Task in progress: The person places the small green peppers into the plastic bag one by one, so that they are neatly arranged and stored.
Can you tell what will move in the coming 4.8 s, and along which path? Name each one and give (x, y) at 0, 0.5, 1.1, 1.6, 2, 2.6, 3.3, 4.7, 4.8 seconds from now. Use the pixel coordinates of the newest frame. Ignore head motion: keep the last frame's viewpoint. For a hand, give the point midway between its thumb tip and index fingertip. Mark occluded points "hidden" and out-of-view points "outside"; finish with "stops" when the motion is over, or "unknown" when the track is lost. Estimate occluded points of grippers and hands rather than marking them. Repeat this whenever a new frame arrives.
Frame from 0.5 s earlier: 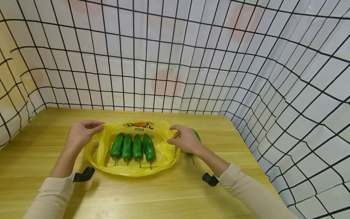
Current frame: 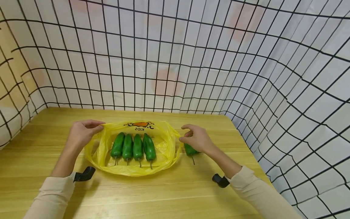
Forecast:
right hand: (183, 133) (193, 137) (198, 138) (199, 138) (200, 139) (200, 141) (200, 141) (202, 140) (203, 139)

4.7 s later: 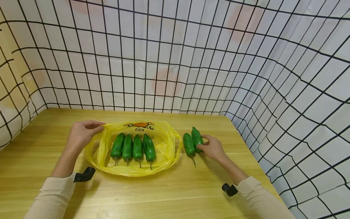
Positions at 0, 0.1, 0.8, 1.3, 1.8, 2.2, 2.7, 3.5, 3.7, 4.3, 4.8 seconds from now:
small green pepper with pointed tip: (197, 139) (198, 139) (198, 139) (196, 134) (192, 130) (189, 128) (182, 128) (171, 134) (170, 136) (166, 142) (166, 141)
right hand: (202, 140) (202, 140) (203, 138) (201, 135) (196, 132) (193, 130) (187, 129) (177, 136) (175, 138) (171, 144) (171, 143)

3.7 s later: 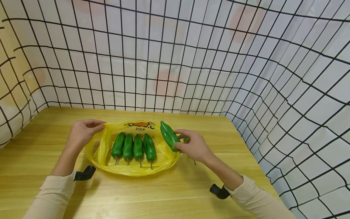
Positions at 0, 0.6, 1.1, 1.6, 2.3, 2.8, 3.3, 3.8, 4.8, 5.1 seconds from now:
small green pepper with pointed tip: (171, 136) (167, 142) (167, 141) (162, 142) (160, 140) (160, 144) (161, 145) (160, 148) stops
right hand: (176, 138) (172, 144) (172, 143) (167, 142) (164, 141) (163, 143) (164, 144) (163, 147) (163, 152) (163, 151)

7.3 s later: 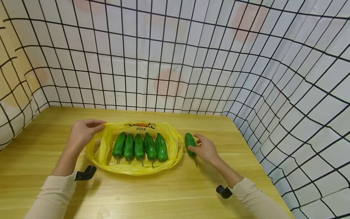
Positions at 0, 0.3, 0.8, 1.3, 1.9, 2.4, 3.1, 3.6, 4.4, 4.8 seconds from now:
small green pepper with rounded tip: (190, 145) (190, 145) (190, 145) (191, 144) (191, 145) (191, 145) (191, 141) (191, 135) (182, 131) (172, 132)
right hand: (193, 140) (193, 141) (192, 142) (192, 142) (193, 143) (193, 143) (193, 138) (193, 133) (185, 129) (174, 130)

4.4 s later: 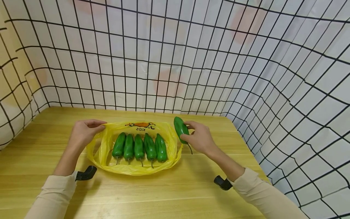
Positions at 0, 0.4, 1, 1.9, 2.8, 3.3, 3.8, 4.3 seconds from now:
small green pepper with rounded tip: (182, 131) (172, 131) (159, 135) (150, 141) (147, 142) (146, 143) stops
right hand: (185, 129) (174, 131) (162, 134) (153, 137) (149, 139) stops

